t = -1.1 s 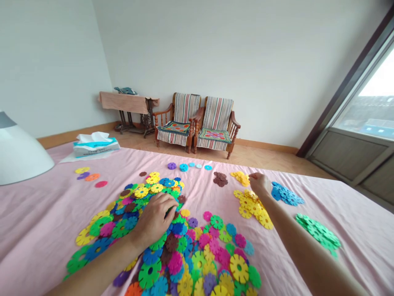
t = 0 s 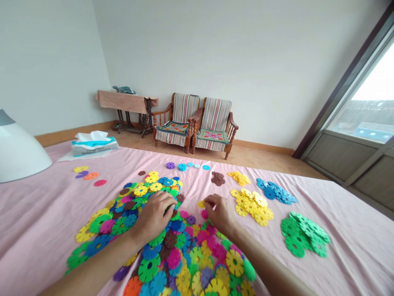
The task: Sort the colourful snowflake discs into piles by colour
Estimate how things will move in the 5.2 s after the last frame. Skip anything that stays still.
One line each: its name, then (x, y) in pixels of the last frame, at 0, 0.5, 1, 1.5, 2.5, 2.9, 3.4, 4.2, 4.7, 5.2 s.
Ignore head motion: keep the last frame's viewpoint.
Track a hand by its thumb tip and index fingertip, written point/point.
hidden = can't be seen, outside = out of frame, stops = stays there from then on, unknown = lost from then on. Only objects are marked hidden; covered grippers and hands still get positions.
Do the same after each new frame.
small yellow snowflake disc: (201, 204) (245, 176) hidden hidden hidden hidden hidden hidden hidden hidden
lime green snowflake disc: (222, 232) (222, 232) (222, 232) (222, 232) (225, 227) (223, 225) (206, 231) (201, 236) (202, 234) (192, 210)
left hand: (174, 205)/(178, 206) (173, 205)/(177, 207) (174, 205)/(178, 207) (173, 205)/(178, 206) (174, 205)/(178, 207) (173, 205)/(178, 207) (195, 225)/(199, 221) (203, 225)/(196, 238) (205, 247)/(205, 225) (192, 218)/(197, 205)
right hand: (209, 203)/(203, 207) (245, 175)/(248, 176) (232, 198)/(229, 198) (224, 236)/(221, 228) (226, 231)/(223, 226) (222, 222)/(219, 224) (211, 229)/(211, 231) (201, 250)/(198, 220) (205, 246)/(199, 224) (213, 230)/(214, 209)

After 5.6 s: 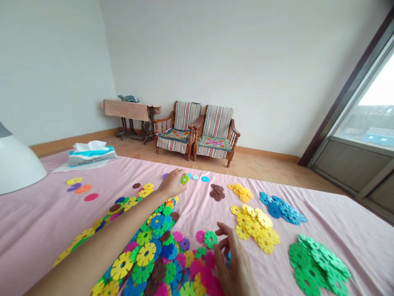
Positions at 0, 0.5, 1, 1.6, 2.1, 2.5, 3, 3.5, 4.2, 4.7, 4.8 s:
lime green snowflake disc: (184, 179) (192, 182) stops
light blue snowflake disc: (205, 179) (205, 179) (205, 179) (205, 179) (205, 179) (205, 179) (201, 183) (198, 186) stops
left hand: (184, 184)/(188, 177) (195, 181)/(194, 176) (192, 179)/(195, 179) (191, 179)/(200, 177) (165, 185)/(173, 184) (201, 184)/(202, 182) unknown
right hand: (220, 243)/(219, 227) (218, 244)/(214, 229) (218, 247)/(213, 230) (219, 245)/(214, 230) (226, 233)/(225, 224) (225, 233)/(224, 226) (224, 233)/(223, 225) (223, 235)/(221, 226) stops

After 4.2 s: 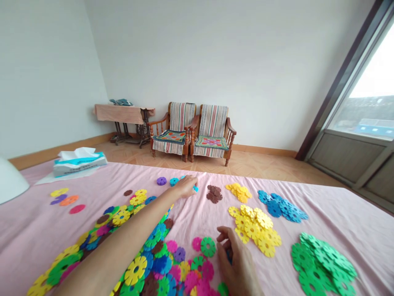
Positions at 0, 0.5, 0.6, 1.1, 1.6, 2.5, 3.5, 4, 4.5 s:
light blue snowflake disc: (195, 189) (195, 189) (195, 188) (176, 178) (174, 182) stops
left hand: (196, 192)/(196, 187) (198, 189)/(197, 184) (198, 189)/(198, 184) (181, 173)/(180, 170) (174, 174)/(172, 172) (175, 174)/(174, 171) (175, 182)/(177, 173) (139, 247)/(153, 231) (152, 231)/(158, 230)

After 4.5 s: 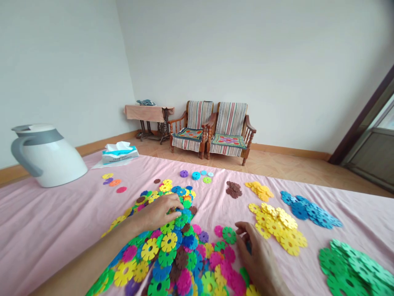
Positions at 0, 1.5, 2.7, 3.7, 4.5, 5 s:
blue snowflake disc: (179, 211) (206, 209) (205, 210) (319, 212) hidden hidden
left hand: (180, 212)/(185, 212) (183, 196)/(187, 197) (164, 211)/(169, 210) (168, 215)/(172, 215) (159, 211)/(166, 209) (162, 212)/(168, 211)
right hand: (240, 236)/(236, 228) (239, 237)/(235, 230) (206, 214)/(204, 209) (317, 209)/(317, 205) (176, 194)/(173, 183) (203, 222)/(191, 211)

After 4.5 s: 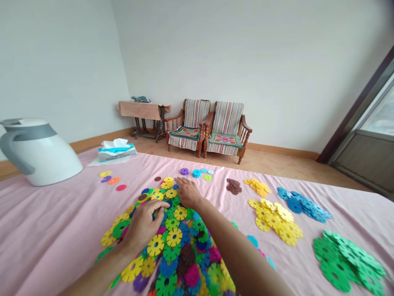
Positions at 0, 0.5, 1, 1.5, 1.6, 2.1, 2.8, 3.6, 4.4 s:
blue snowflake disc: hidden (202, 210) (220, 219) (220, 219) (220, 219) (220, 219) (220, 219) (220, 219) hidden
blue snowflake disc: hidden hidden (204, 213) (207, 211) (208, 210) (224, 222) (312, 202) hidden hidden
left hand: (163, 207)/(170, 206) (166, 208)/(172, 208) (180, 213)/(184, 212) (204, 213)/(210, 211) (203, 208)/(209, 209) (222, 224)/(224, 214) (200, 203)/(202, 203) stops
right hand: (178, 191)/(174, 181) (207, 217)/(195, 206) (241, 229)/(232, 229) (240, 232)/(232, 233) (240, 232)/(232, 232) (232, 227)/(229, 228) (317, 206)/(314, 209) (220, 226)/(217, 221) unknown

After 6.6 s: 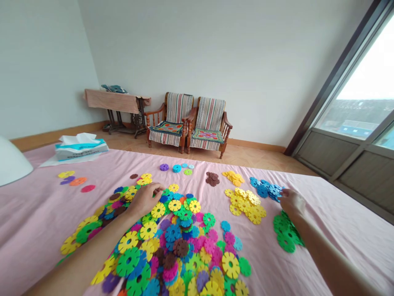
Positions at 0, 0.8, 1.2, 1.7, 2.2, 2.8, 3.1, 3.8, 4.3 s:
blue snowflake disc: (174, 234) (176, 241) (193, 225) (235, 208) (280, 191) hidden hidden hidden hidden
blue snowflake disc: hidden hidden (185, 245) (183, 243) (183, 222) (196, 218) (217, 206) hidden hidden
left hand: (162, 192)/(165, 191) (161, 192)/(166, 192) (166, 192)/(170, 192) (187, 261)/(189, 241) (189, 222)/(186, 234) (196, 220)/(202, 207) (189, 207)/(191, 204) (182, 204)/(185, 204) (182, 211)/(188, 208)
right hand: (280, 192)/(278, 190) (170, 254)/(171, 247) (197, 229)/(197, 241) (237, 201)/(236, 207) (279, 190)/(279, 188) (199, 220)/(200, 227) (221, 205)/(222, 214) unknown

